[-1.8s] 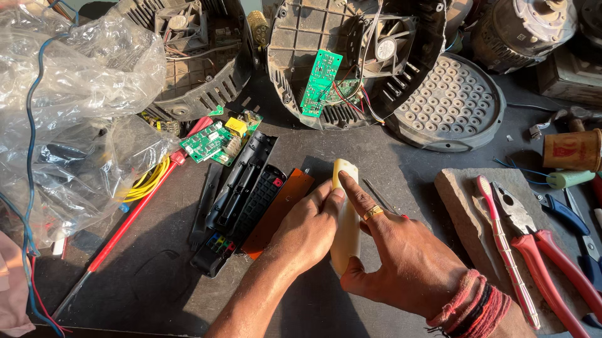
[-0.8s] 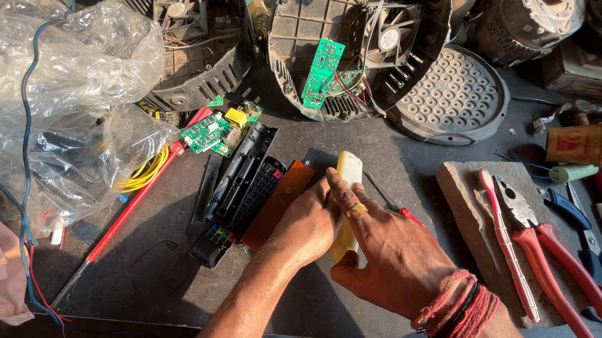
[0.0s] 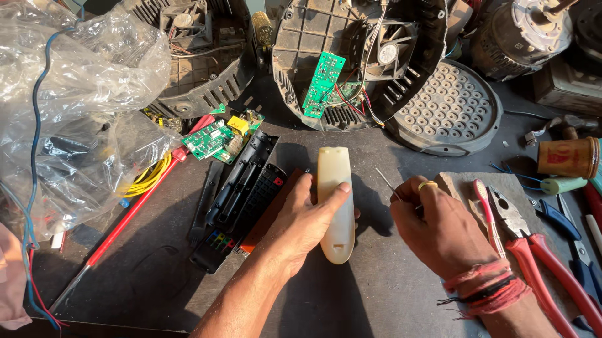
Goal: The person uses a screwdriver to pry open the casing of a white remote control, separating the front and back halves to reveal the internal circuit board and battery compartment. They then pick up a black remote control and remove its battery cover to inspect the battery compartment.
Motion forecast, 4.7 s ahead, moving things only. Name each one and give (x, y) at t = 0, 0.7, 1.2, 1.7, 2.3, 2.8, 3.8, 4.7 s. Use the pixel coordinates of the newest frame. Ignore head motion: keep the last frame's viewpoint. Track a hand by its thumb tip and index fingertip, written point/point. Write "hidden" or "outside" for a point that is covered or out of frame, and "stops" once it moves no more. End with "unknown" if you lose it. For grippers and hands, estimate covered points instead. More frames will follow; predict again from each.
white remote control: (336, 205) (329, 188) (340, 194) (343, 224) (347, 219) (340, 218) stops
small red-handled screwdriver: (403, 199) (400, 207) (400, 192) (405, 211) (420, 203) (409, 214) (409, 224) (404, 226)
left hand: (349, 184)/(316, 178) (343, 175)/(345, 168) (339, 178)/(336, 186) (346, 232)/(316, 208) (356, 249)/(337, 203) (350, 246)/(332, 195) (347, 250)/(341, 197) (345, 251)/(342, 199)
right hand: (397, 207)/(399, 202) (353, 220)/(366, 209) (373, 207)/(375, 198) (374, 228)/(366, 206) (397, 211)/(381, 197) (410, 223)/(397, 218) (406, 227)/(408, 229) (396, 231)/(386, 228)

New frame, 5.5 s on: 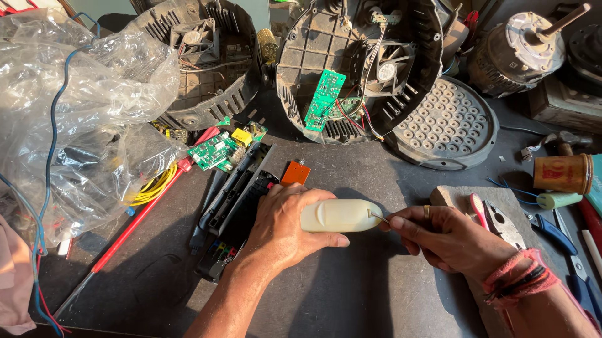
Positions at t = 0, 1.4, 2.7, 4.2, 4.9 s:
small red-handled screwdriver: (395, 224) (415, 172) (398, 171) (400, 198) (420, 173)
left hand: (346, 248)/(332, 204) (351, 236)/(331, 193) (352, 241)/(335, 196) stops
right hand: (398, 220)/(387, 230) (412, 166)/(436, 136) (390, 170)/(393, 164) (375, 193)/(391, 182) (415, 164)/(417, 164)

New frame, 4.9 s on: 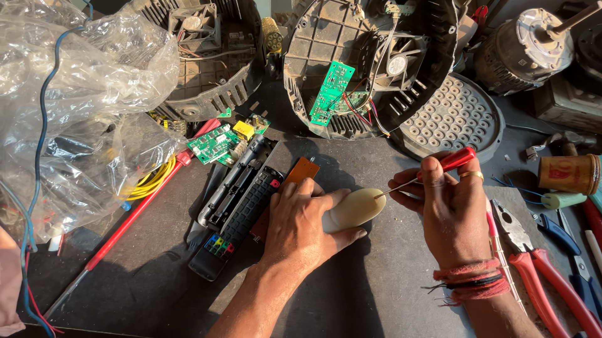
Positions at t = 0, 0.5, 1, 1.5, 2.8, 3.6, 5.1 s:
white remote control: (350, 210) (349, 211) (347, 210) (351, 212) (342, 175) (353, 201) (326, 233)
small red-handled screwdriver: (435, 170) (428, 171) (428, 172) (487, 167) (420, 190) (410, 198) (389, 203)
left hand: (360, 241)/(346, 195) (362, 239)/(346, 192) (361, 238)/(344, 195) (359, 237)/(346, 196) (355, 214)/(363, 214) (351, 197)/(338, 191) (335, 171)/(340, 199)
right hand: (430, 161)/(431, 160) (420, 163)/(425, 161) (430, 165)/(430, 169) (484, 154)/(479, 164) (391, 191)/(404, 209) (386, 198)/(390, 208) (386, 209)/(373, 200)

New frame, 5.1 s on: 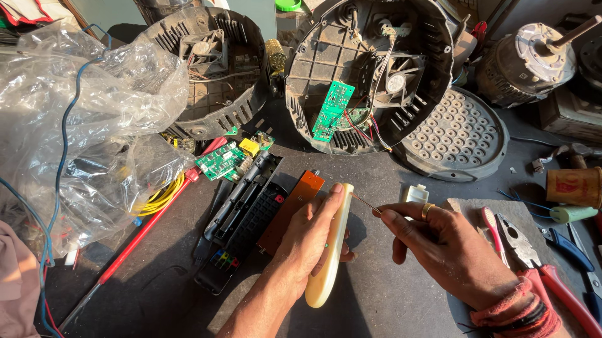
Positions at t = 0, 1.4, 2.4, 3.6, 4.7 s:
white remote control: (330, 246) (340, 240) (348, 239) (352, 238) (331, 238)
small red-handled screwdriver: (390, 217) (405, 227) (408, 234) (410, 239) (389, 270)
left hand: (337, 187)/(344, 213) (358, 200)/(346, 207) (366, 212)/(352, 217) (373, 214)/(348, 209) (357, 204)/(351, 204)
right hand: (387, 223)/(375, 214) (391, 229)/(389, 236) (388, 236)/(385, 230) (386, 241)/(382, 232) (385, 269)/(372, 263)

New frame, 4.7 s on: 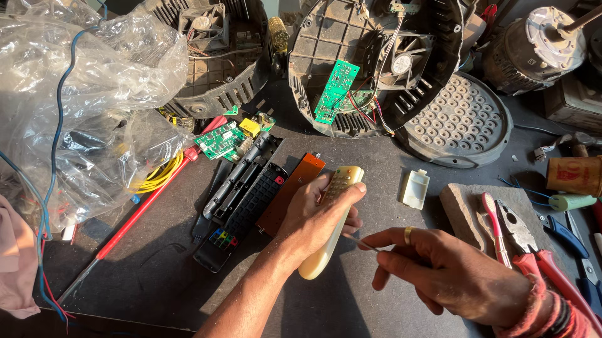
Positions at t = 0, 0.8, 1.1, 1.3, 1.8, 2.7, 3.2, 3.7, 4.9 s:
white remote control: (333, 222) (334, 224) (332, 221) (328, 218) (328, 218) (323, 213) (320, 208) (330, 206) (349, 209)
small red-handled screwdriver: (390, 255) (397, 242) (386, 237) (378, 233) (377, 255) (377, 271) (374, 254) (369, 252) (412, 238)
left hand: (362, 187)/(354, 188) (365, 197)/(351, 192) (364, 194)/(351, 188) (356, 182)/(348, 182) (354, 183)/(344, 183) (343, 173)/(336, 174) (328, 164)/(321, 167) (330, 156)/(337, 158) (356, 191)/(356, 202)
right hand: (387, 254)/(373, 248) (375, 245)/(362, 227) (366, 241)/(353, 228) (368, 231)/(350, 224) (359, 268)/(346, 251) (353, 276)/(340, 261) (363, 252)/(346, 256) (337, 248)/(325, 234) (379, 231)/(401, 250)

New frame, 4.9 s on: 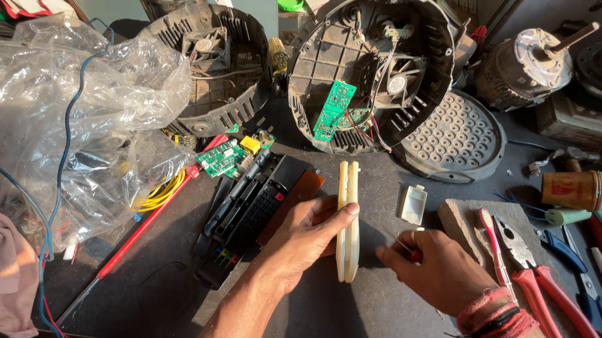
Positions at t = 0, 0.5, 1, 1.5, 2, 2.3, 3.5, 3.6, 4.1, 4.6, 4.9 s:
white remote control: (348, 223) (363, 247) (365, 227) (370, 180) (343, 203) (339, 200) (340, 196) (341, 196) (345, 205) stops
small red-handled screwdriver: (410, 251) (427, 209) (425, 206) (443, 202) (392, 239) (405, 240) (402, 268) (409, 265) (405, 244) (394, 244) (398, 242)
left hand: (355, 206)/(354, 216) (374, 243)/(368, 229) (367, 230)/(365, 214) (362, 210)/(321, 164) (355, 206)/(353, 202) (355, 212)/(343, 205) (367, 214)/(323, 198) (366, 214)/(323, 201) (366, 215)/(331, 203) (366, 215)/(332, 203) (363, 231)/(329, 203)
right hand: (378, 244)/(400, 262) (405, 199)/(387, 200) (415, 204)/(391, 199) (420, 200)/(414, 173) (372, 256)/(368, 226) (405, 249)/(388, 229) (392, 274)/(382, 260) (397, 263)/(392, 256) (371, 256)/(376, 228) (366, 256)/(372, 224) (369, 253)/(380, 224)

